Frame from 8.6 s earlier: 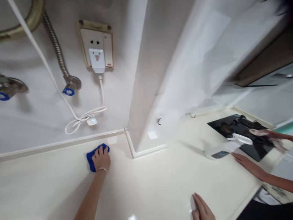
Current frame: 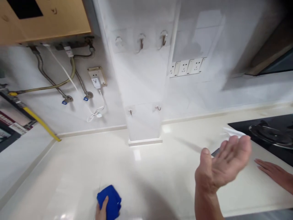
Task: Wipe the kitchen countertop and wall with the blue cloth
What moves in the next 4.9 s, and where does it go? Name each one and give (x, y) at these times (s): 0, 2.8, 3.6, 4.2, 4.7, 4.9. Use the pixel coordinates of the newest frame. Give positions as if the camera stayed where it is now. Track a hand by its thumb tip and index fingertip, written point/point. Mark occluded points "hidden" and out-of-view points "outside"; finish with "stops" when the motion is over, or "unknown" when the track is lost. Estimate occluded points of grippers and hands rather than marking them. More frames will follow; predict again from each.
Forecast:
blue cleaning cloth: (109, 202) outside (40, 170) (64, 147) (99, 145) (106, 151)
left hand: (110, 194)/(107, 195) outside (46, 163)/(45, 162) (70, 144)/(69, 141) (102, 145)/(105, 141) (109, 154)/(113, 148)

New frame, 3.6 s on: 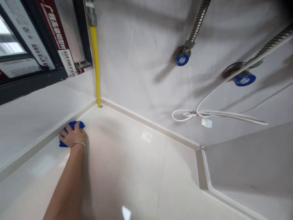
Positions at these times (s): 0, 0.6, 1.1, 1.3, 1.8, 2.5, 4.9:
blue cleaning cloth: (71, 133) (104, 115) (154, 147) (167, 169) (179, 201) (184, 200) hidden
left hand: (81, 127)/(78, 123) (112, 115)/(111, 110) (160, 152)/(164, 146) (172, 177)/(178, 171) (184, 213)/(190, 202) (189, 216)/(191, 198) unknown

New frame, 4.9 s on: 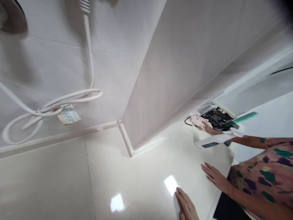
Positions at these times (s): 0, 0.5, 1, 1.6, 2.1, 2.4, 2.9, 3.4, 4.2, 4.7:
blue cleaning cloth: hidden (89, 146) (113, 140) (139, 193) (135, 200) (111, 187) (114, 172) (119, 169) (126, 148) (120, 133)

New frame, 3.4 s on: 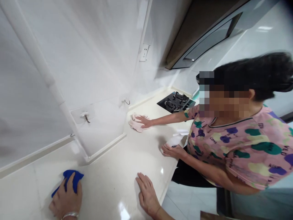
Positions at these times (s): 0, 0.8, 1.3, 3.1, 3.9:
blue cleaning cloth: (69, 183) (79, 161) (75, 148) (113, 186) outside
left hand: (78, 181)/(71, 174) (80, 152)/(77, 152) (76, 141)/(72, 142) unknown
right hand: (145, 193)/(136, 179) (144, 194)/(136, 180) (144, 194)/(136, 180) (112, 195)/(111, 178) outside

